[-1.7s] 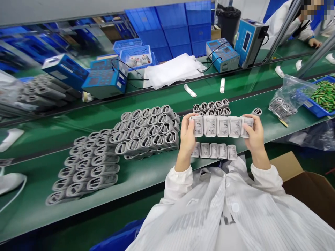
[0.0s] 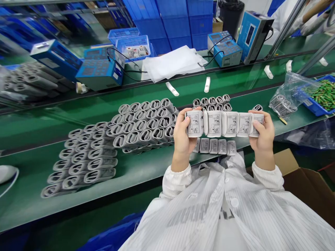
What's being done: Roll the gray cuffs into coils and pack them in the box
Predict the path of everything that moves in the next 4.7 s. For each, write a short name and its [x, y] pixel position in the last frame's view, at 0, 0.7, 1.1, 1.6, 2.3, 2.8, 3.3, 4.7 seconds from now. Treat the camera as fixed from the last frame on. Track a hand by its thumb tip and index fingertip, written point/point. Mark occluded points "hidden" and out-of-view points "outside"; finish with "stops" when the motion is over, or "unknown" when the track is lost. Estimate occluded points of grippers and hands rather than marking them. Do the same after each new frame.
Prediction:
row of rolled gray cuffs: [224, 124] [228, 125] [229, 125] [220, 127] [238, 132] [222, 126] [225, 125] [216, 124]
single rolled gray cuff: hidden hidden hidden hidden [202, 133] [117, 166] hidden hidden
single rolled gray cuff: [258, 108] [258, 108] [258, 108] [258, 108] [258, 108] [258, 108] [258, 108] [246, 123]
left hand: [188, 115]/[191, 111] [214, 128]/[200, 112] [210, 126]/[199, 113] [216, 132]/[219, 124] [214, 141]/[208, 127] [124, 157]/[112, 160] unknown
right hand: [252, 120]/[255, 114] [254, 122]/[259, 115] [255, 123]/[259, 115] [220, 135]/[220, 123] [231, 136]/[239, 116] [216, 130]/[217, 120] [220, 130]/[220, 118] [244, 122]/[247, 119]

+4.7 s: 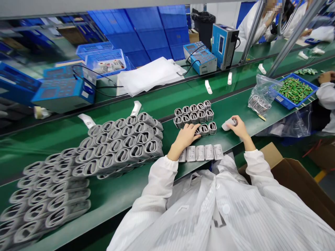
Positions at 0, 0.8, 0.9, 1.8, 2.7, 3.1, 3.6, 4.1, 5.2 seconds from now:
row of rolled gray cuffs: [200, 130] [199, 130] [199, 130] [200, 130] [204, 129] [205, 130] [207, 132] [208, 132] [196, 123]
single rolled gray cuff: [229, 124] [226, 126] [227, 125] [225, 125] [234, 128] [235, 129] [238, 130] [239, 131] [212, 119]
left hand: [199, 135]/[200, 125] [191, 136]/[188, 127] [191, 137]/[188, 128] [191, 136]/[188, 127] [174, 122]/[180, 119] [170, 123]/[179, 119] [166, 124]/[177, 120] [166, 124]/[178, 120] [189, 158]/[181, 147]
right hand: [226, 124]/[229, 120] [227, 130]/[223, 119] [227, 129]/[223, 119] [225, 130]/[219, 120] [248, 118]/[233, 120] [250, 119]/[233, 120] [252, 120]/[235, 121] [253, 120]/[235, 121] [215, 159]/[215, 141]

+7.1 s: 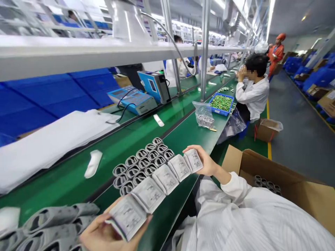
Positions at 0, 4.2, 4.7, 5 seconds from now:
row of rolled gray cuffs: [165, 179] [174, 178] [172, 178] [170, 179]
left hand: [146, 216]/[113, 212] [159, 201]/[134, 200] unknown
right hand: [187, 177]/[187, 148] [191, 178]/[188, 156] stops

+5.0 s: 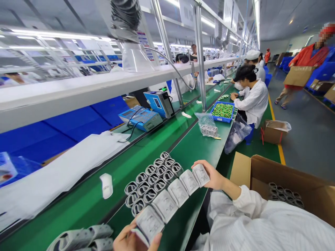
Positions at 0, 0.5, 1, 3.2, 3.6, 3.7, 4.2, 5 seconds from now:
row of rolled gray cuffs: [178, 192] [177, 193] [176, 190] [187, 187] [186, 188] [187, 188] [176, 191] [179, 190]
right hand: [197, 190]/[193, 164] [197, 189]/[194, 165] [195, 186]/[194, 163] [205, 190]/[204, 165] [204, 190]/[202, 166] [204, 189]/[201, 166] [195, 189]/[191, 166] [199, 187]/[194, 166]

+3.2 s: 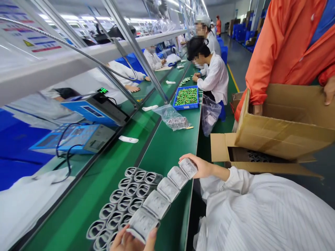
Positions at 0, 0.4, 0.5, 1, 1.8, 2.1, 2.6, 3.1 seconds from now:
row of rolled gray cuffs: [168, 189] [168, 190] [168, 190] [154, 201] [158, 198] [159, 195] [169, 189] [165, 202]
left hand: [156, 222]/[125, 229] [154, 224]/[127, 233] [154, 225]/[127, 234] [137, 246]/outside [138, 241]/outside [142, 236]/[117, 244] [152, 221]/[131, 226] [154, 228]/[138, 236]
right hand: [187, 182]/[179, 160] [187, 182]/[178, 161] [187, 182]/[176, 162] [176, 187]/[164, 168] [181, 183]/[167, 165] [181, 182]/[169, 164] [188, 179]/[177, 162] [181, 187]/[168, 177]

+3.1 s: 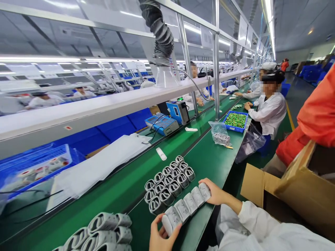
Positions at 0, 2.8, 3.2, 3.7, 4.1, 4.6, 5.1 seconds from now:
row of rolled gray cuffs: [189, 204] [193, 186] [182, 170] [178, 180] [174, 188] [175, 189] [177, 187]
left hand: [177, 220]/[163, 216] [173, 214]/[154, 201] [161, 205]/[135, 189] [154, 220]/[128, 192] [144, 239]/[116, 205] [141, 244]/[115, 206] [151, 224]/[126, 198]
right hand: [205, 201]/[199, 183] [210, 189]/[209, 162] [201, 173]/[205, 148] [201, 178]/[204, 153] [200, 185]/[204, 156] [199, 188]/[206, 156] [201, 188]/[207, 157]

